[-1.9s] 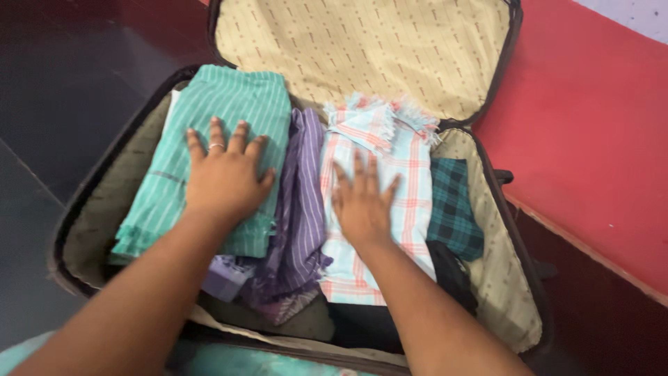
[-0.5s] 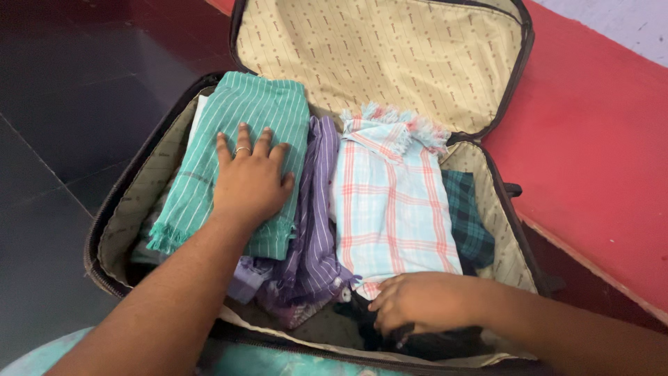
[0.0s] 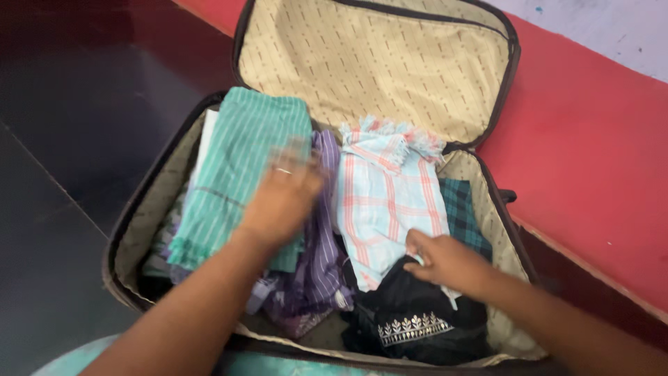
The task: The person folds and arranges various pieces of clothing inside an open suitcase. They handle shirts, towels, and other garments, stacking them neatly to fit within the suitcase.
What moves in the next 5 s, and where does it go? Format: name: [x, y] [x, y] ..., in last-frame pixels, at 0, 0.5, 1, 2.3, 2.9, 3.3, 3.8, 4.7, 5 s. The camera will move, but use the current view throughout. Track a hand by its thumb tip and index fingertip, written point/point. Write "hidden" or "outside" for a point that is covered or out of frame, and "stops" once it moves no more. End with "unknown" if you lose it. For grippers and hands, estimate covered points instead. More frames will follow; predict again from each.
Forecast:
black garment with white embroidery: [415, 315] [406, 327] [422, 309] [410, 314] [502, 162] [375, 227] [380, 229] [354, 233] [365, 266]
left hand: [310, 192]/[325, 167] [333, 277]/[347, 261] [340, 276]/[361, 254] [364, 277]/[387, 275] [361, 277]/[375, 260] [330, 170]/[360, 178] [351, 172]/[329, 160] [281, 136]/[310, 133] [329, 171]/[354, 208]
right hand: [408, 271]/[412, 255] [449, 348]/[403, 335] [473, 313]/[452, 300] [443, 323]/[415, 305] [571, 103]/[591, 42] [427, 186]/[415, 180] [408, 193]/[407, 182] [404, 217]/[404, 202] [403, 194]/[394, 186]

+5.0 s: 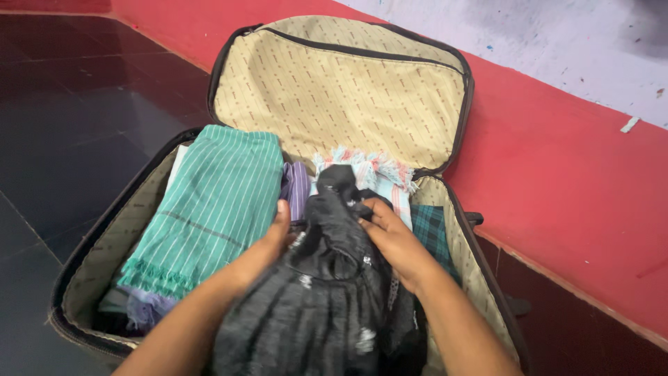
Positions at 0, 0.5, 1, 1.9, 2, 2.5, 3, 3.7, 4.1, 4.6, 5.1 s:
black garment with white embroidery: [324, 292] [288, 214] [303, 255] [336, 271] [331, 277] [345, 219] outside [332, 219] [297, 205] [273, 193] [383, 265]
left hand: [284, 203]/[316, 236] [123, 126]/[215, 117] [228, 158]/[269, 149] [240, 196]/[245, 170] [226, 199]/[231, 173] outside outside [222, 247]/[206, 217] [241, 246]/[230, 212] [262, 269]/[270, 213] [269, 236]/[286, 195]
right hand: [357, 221]/[350, 213] [486, 167]/[468, 177] [391, 227]/[364, 230] [433, 266]/[455, 163] [437, 297]/[425, 218] [584, 112]/[588, 78] outside [453, 279]/[466, 283] [373, 209]/[359, 168] [279, 277]/[283, 217] [506, 266]/[474, 223]

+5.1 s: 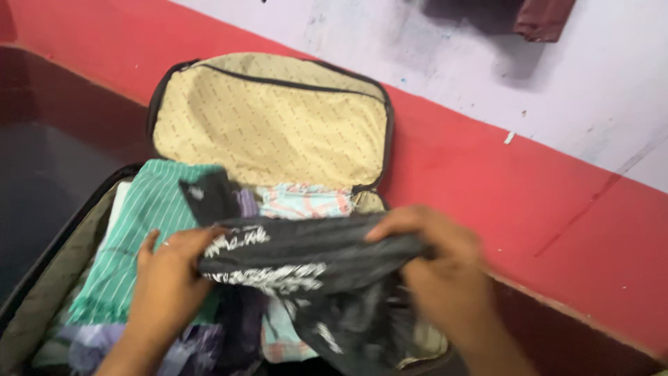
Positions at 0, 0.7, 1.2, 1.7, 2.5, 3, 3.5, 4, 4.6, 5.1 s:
black garment with white embroidery: [318, 272] [294, 45] [222, 249] [246, 244] [259, 251] [265, 261] [267, 258] [246, 254] [185, 236] [202, 229]
left hand: [215, 262]/[229, 222] [102, 82]/[140, 57] [87, 314]/[140, 280] [183, 192]/[203, 172] [194, 205]/[165, 202] [178, 201]/[167, 202] [258, 223]/[259, 198] [241, 267]/[258, 236] [240, 256]/[241, 219] [188, 215]/[150, 211]
right hand: [406, 257]/[378, 227] [464, 89]/[490, 47] [339, 290]/[335, 278] [347, 244]/[342, 236] [334, 257]/[329, 264] [338, 263]/[342, 257] [338, 258]/[336, 250] [338, 234]/[328, 229] [197, 236]/[216, 196] [194, 238]/[213, 197]

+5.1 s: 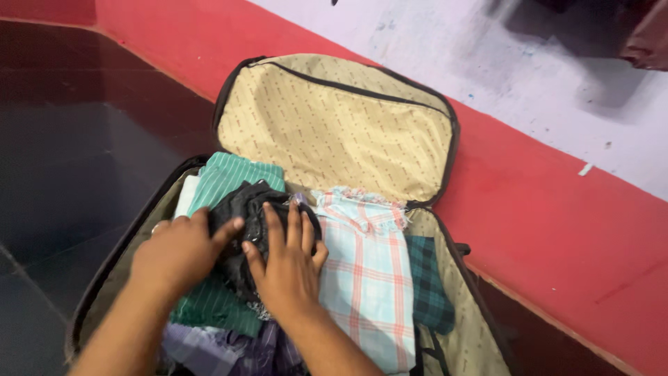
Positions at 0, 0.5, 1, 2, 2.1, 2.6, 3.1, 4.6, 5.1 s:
black garment with white embroidery: [254, 235] [314, 266] [371, 300] [356, 336] [347, 340] [349, 354] [329, 363] outside outside
dark teal plaid shirt: [428, 282] [428, 282] [428, 282] [428, 282] [428, 282] [428, 282] [428, 282] [428, 282] [417, 270]
light blue and pink checked towel: [365, 280] [365, 280] [365, 280] [365, 280] [365, 280] [365, 280] [365, 280] [367, 263] [367, 259]
left hand: [242, 218]/[203, 208] [308, 258]/[296, 226] [382, 355]/[402, 329] [276, 330]/[283, 325] [288, 316]/[298, 302] outside/[301, 315] [283, 350]/[299, 334] [335, 270]/[335, 247] [323, 287]/[337, 246]
right hand: [246, 244]/[271, 202] [332, 242]/[338, 241] [397, 312]/[386, 308] outside/[314, 341] outside/[318, 330] [343, 351]/[329, 316] [328, 369]/[318, 322] [395, 262]/[393, 252] [380, 266]/[411, 257]

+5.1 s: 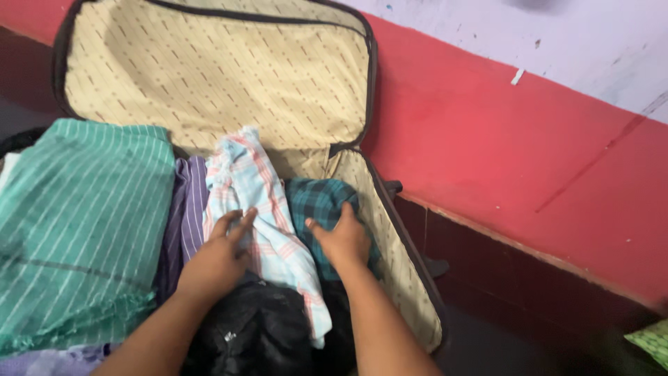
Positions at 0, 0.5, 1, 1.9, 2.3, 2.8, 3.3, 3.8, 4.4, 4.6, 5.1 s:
dark teal plaid shirt: [329, 221] [367, 178] hidden [78, 344] hidden [155, 360] outside hidden hidden hidden hidden
light blue and pink checked towel: [261, 221] [268, 232] [269, 215] [272, 179] stops
left hand: [245, 257]/[254, 208] [261, 289]/[266, 225] [189, 217]/[233, 225] [95, 219]/[164, 201] [216, 240]/[214, 196] [159, 212]/[149, 196] [155, 220]/[136, 221] [212, 254]/[239, 222] [204, 302]/[125, 231] [222, 292]/[131, 227] outside/[2, 127]
right hand: [311, 221]/[347, 204] [415, 155]/[444, 141] [409, 139]/[376, 124] [161, 323]/[207, 181] [166, 281]/[216, 200] [276, 214]/[261, 207] [239, 231]/[279, 200] [230, 239]/[232, 178] [405, 202]/[385, 186] [397, 201]/[377, 187] [476, 159]/[502, 129]

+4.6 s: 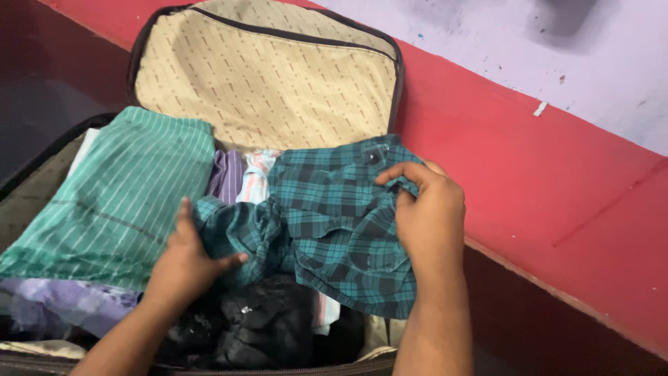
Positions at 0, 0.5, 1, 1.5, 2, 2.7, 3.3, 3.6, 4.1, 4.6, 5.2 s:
dark teal plaid shirt: [318, 225] [296, 206] [212, 222] [170, 217] [164, 214] [178, 196] [259, 236] [269, 231] [264, 223] stops
left hand: [243, 259]/[179, 193] [97, 149]/[108, 99] outside [12, 189]/outside [9, 204]/outside [57, 113]/[16, 43] [286, 231]/[278, 160] [275, 249]/[291, 235] [267, 269]/[281, 240] [243, 242]/[182, 191] [218, 215]/[235, 221]
right hand: [401, 192]/[385, 178] [468, 160]/[491, 137] [382, 212]/[393, 172] [267, 213]/[277, 170] [261, 230]/[275, 225] [245, 200]/[240, 185] [298, 208]/[315, 178] [323, 215]/[340, 195] [282, 229]/[326, 181] [309, 228]/[308, 232] [314, 209]/[318, 202]

